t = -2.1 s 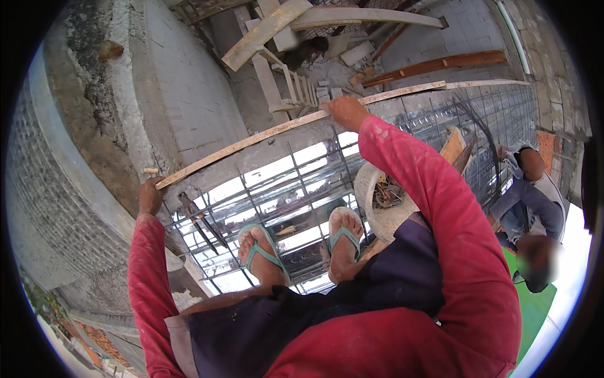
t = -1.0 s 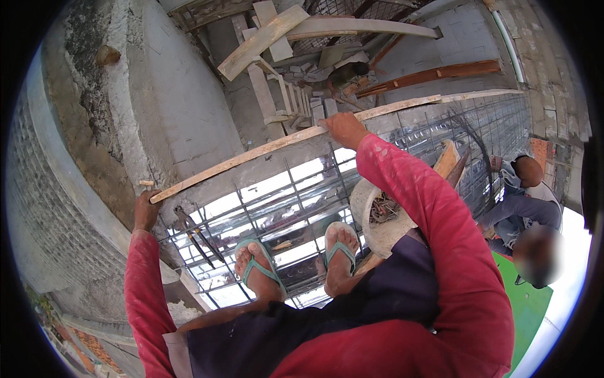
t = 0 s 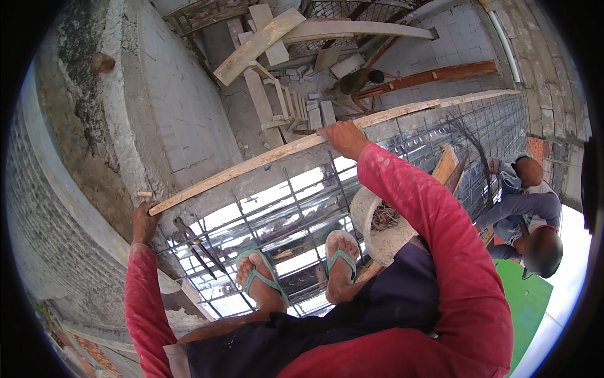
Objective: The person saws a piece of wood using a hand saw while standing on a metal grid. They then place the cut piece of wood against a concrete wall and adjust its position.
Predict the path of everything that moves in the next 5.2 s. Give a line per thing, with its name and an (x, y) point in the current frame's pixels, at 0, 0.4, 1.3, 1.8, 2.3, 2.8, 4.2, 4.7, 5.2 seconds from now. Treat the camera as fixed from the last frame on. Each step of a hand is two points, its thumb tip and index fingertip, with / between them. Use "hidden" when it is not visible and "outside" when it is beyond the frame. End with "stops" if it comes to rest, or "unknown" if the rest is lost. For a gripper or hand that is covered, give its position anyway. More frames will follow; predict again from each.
notched pale wooden board: (272, 155) (273, 155) (273, 154) (272, 154) (262, 158) (263, 156) (145, 90) (152, 71) (168, 38)
hand saw with wooden handle: (455, 177) (455, 177) (455, 177) (455, 177) (455, 177) (455, 177) (455, 177) (455, 177) (443, 195)
right hand: (328, 134)/(325, 135) (328, 135)/(324, 135) (332, 133)/(322, 130) (333, 133)/(324, 129) (339, 131)/(328, 125) (339, 128)/(324, 121) (289, 101)/(283, 82) (466, 173)/(466, 163) (418, 215)/(424, 204)

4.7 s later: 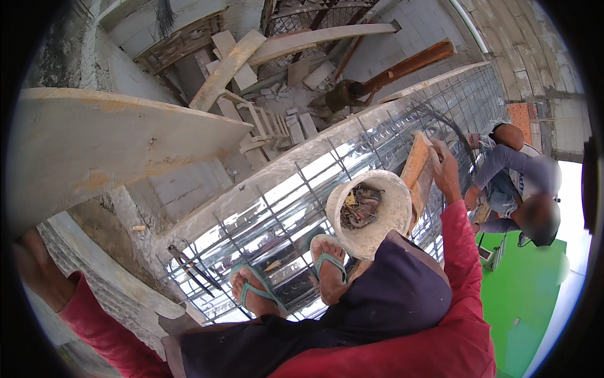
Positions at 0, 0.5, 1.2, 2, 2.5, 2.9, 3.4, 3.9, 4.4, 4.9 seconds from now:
notched pale wooden board: (120, 125) (123, 101) hidden hidden hidden hidden hidden hidden hidden hidden
right hand: (432, 151)/(431, 141) (399, 203)/(404, 192) (391, 213)/(406, 194) (553, 169)/(543, 148) unknown

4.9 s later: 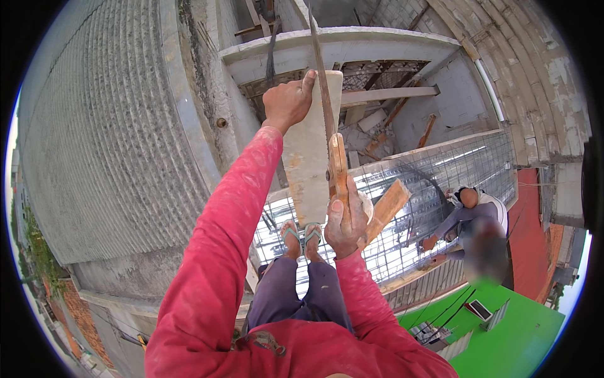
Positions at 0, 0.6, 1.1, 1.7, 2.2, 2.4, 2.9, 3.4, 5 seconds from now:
notched pale wooden board: (310, 146) (322, 135) (317, 124) (317, 123) (325, 126) (326, 128) (320, 125) (322, 129) (336, 136)
hand saw with wooden handle: (329, 123) (342, 133) (336, 126) (344, 102) (357, 129) (361, 106) (354, 128) (359, 112) (382, 115)
left hand: (313, 75)/(303, 97) (331, 67)/(315, 86) (327, 56)/(308, 71) (328, 54)/(309, 73) (333, 57)/(314, 76) (337, 59)/(318, 78) (328, 94)/(310, 72) (329, 101)/(317, 75) (341, 107)/(330, 84)
right hand: (334, 202)/(350, 176) (338, 193)/(352, 172) (341, 183)/(351, 163) (353, 168)/(359, 147) (363, 184)/(374, 162) (365, 170)/(375, 148) (362, 195)/(371, 172) (368, 173)/(377, 149) (396, 177)/(401, 155)

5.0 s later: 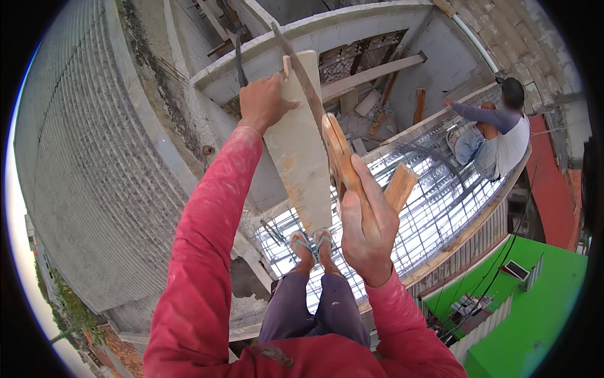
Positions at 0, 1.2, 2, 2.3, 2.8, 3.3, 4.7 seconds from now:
notched pale wooden board: (298, 142) (289, 143) (282, 142) (293, 145) (300, 146) (302, 149) (284, 145)
hand saw with wooden handle: (319, 113) (312, 146) (306, 131) (307, 127) (317, 120) (322, 127) (318, 173)
left hand: (295, 108)/(276, 87) (288, 103)/(270, 85) (283, 107)/(263, 87) (290, 110)/(271, 91) (302, 115)/(286, 93) (307, 113)/(289, 93) (278, 107)/(258, 86)
right hand: (355, 190)/(359, 157) (340, 222)/(349, 189) (339, 208)/(346, 173) (348, 211)/(354, 172) (332, 203)/(345, 171) (357, 227)/(378, 175) (336, 241)/(350, 208)

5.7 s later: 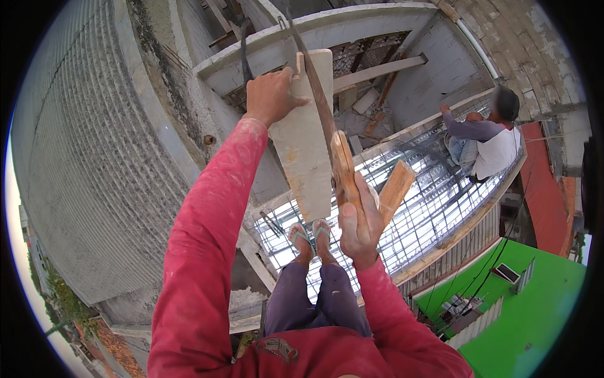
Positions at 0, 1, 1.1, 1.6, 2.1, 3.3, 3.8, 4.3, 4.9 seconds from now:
notched pale wooden board: (302, 137) (300, 135) (302, 136) (294, 137) (303, 140) (304, 138) (289, 132) (302, 149) (315, 152)
hand saw with wooden handle: (328, 128) (330, 115) (327, 86) (325, 133) (321, 107) (351, 156) (335, 189) (337, 158) (332, 143)
left hand: (303, 102)/(286, 82) (300, 95)/(279, 77) (298, 95)/(277, 78) (292, 102)/(274, 85) (301, 105)/(281, 88) (289, 106)/(269, 93) (272, 105)/(254, 91) (291, 102)/(275, 93) (312, 105)/(296, 97)
right hand: (348, 210)/(358, 180) (365, 179)/(370, 140) (360, 149)/(365, 115) (360, 208)/(365, 170) (353, 177)/(361, 141) (367, 234)/(382, 190) (353, 295)/(379, 248) (396, 257)/(382, 238) (393, 235)/(370, 203)

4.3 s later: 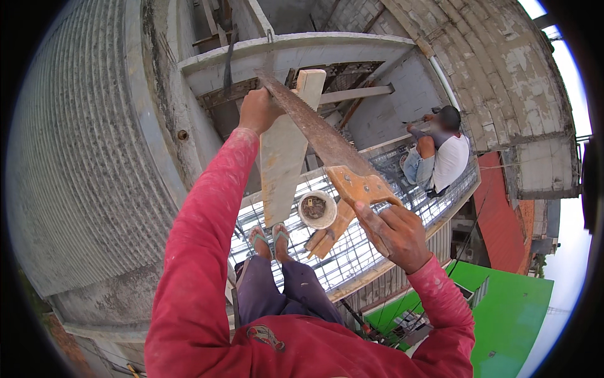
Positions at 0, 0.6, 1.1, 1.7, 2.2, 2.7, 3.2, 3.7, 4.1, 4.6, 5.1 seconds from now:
notched pale wooden board: (285, 146) (297, 149) (293, 140) (271, 138) (270, 148) (250, 150) (268, 173) (194, 203) (186, 196) (202, 172) (191, 180)
hand saw with wooden handle: (328, 146) (329, 134) (336, 141) (309, 124) (283, 119) (289, 151) (314, 99) (203, 138) (199, 133) (213, 107) (197, 115)
left hand: (283, 106)/(271, 96) (302, 111)/(289, 102) (301, 105)/(288, 97) (267, 100)/(257, 97) (266, 109)/(255, 107) (234, 123)/(221, 119) (238, 178)/(232, 161) (153, 202)/(175, 204) (148, 185)/(174, 199) (155, 159)/(179, 165) (148, 150)/(172, 167)
right hand: (368, 228)/(361, 203) (367, 205)/(354, 175) (373, 207)/(362, 176) (361, 193)/(339, 159) (331, 169)/(316, 136) (366, 227)/(352, 199) (278, 150)/(294, 119) (192, 215)/(199, 194) (185, 207)/(194, 189) (191, 168)/(203, 155) (184, 170)/(193, 157)

